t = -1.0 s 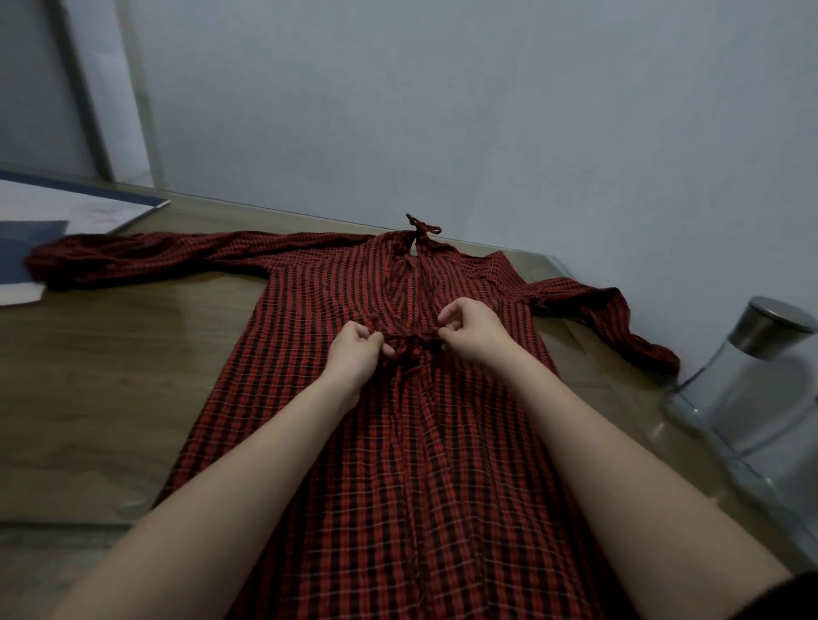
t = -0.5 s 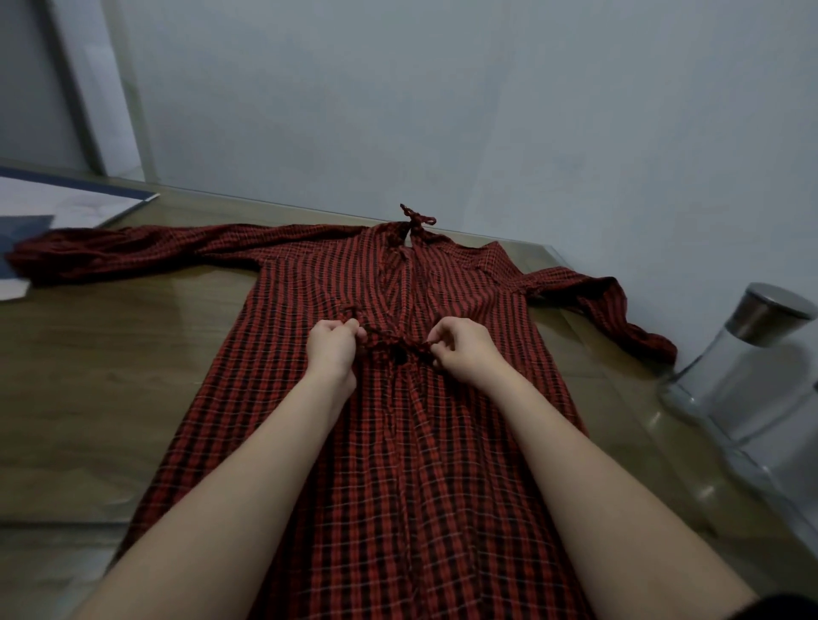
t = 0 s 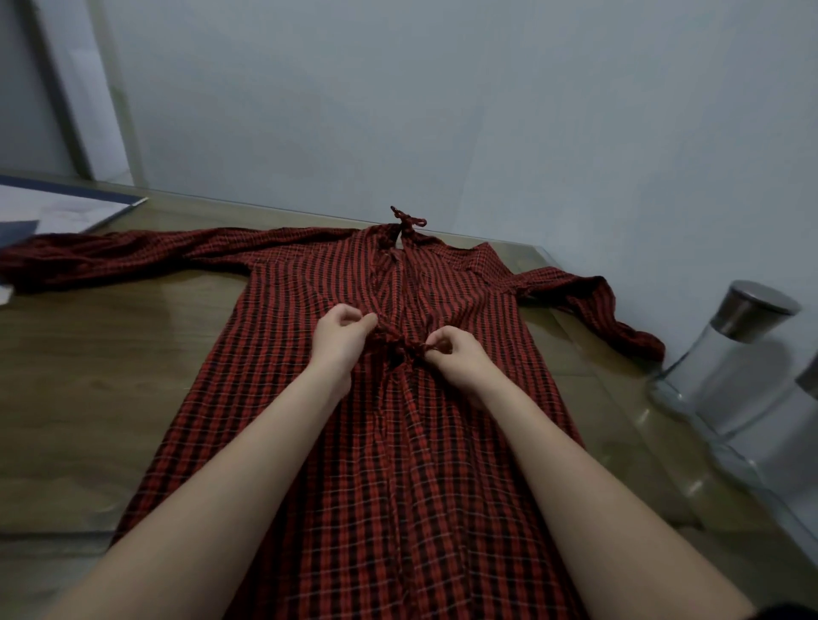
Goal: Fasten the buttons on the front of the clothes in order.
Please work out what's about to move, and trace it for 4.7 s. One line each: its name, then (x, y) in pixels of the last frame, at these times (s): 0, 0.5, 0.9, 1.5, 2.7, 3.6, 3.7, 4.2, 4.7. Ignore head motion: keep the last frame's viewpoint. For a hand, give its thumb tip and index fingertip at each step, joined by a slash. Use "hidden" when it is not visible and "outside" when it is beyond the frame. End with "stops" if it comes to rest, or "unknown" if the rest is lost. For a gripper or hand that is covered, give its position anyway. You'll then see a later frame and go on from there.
left hand: (374, 312)/(370, 318) (422, 313)/(431, 312) (396, 337)/(409, 340) (405, 312)/(410, 323) (391, 318)/(391, 309) (381, 334)/(379, 326) (383, 329)/(376, 318) (378, 326)/(382, 319) (375, 342)/(381, 329)
right hand: (425, 351)/(423, 348) (429, 344)/(425, 337) (417, 325)/(408, 319) (406, 332)/(416, 315) (406, 324)/(395, 325) (388, 331)/(393, 327) (382, 329)/(384, 326) (385, 321)/(387, 327) (397, 331)/(396, 337)

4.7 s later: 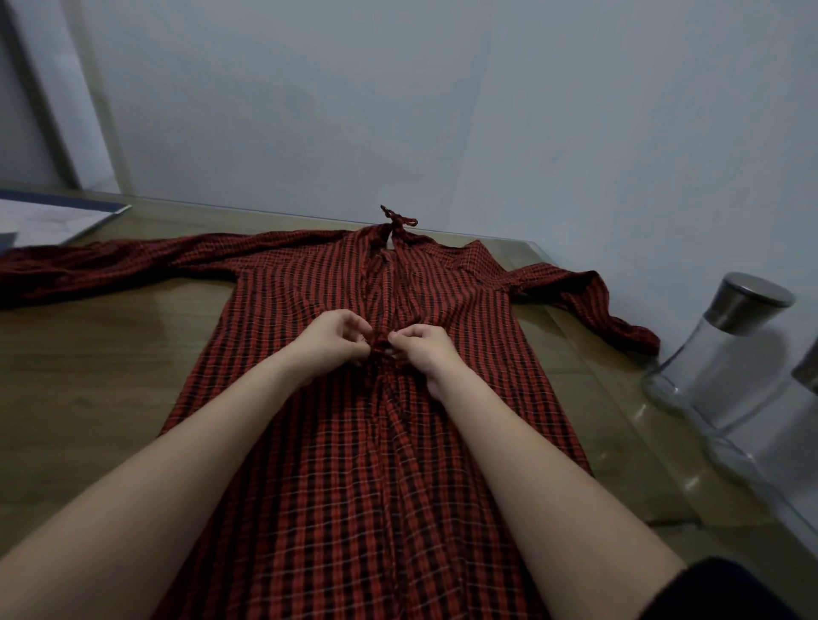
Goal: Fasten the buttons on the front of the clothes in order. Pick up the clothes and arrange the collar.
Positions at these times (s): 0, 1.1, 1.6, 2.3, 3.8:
red and black plaid smock: (381, 401) (377, 400) (377, 400) (381, 383) (392, 330)
left hand: (367, 347)/(373, 334) (366, 332)/(371, 351) (364, 335)/(350, 351) (361, 290)/(357, 310) (407, 187)/(420, 174)
right hand: (389, 335)/(388, 341) (403, 338)/(398, 340) (398, 337)/(394, 339) (405, 289)/(404, 302) (414, 165)/(410, 186)

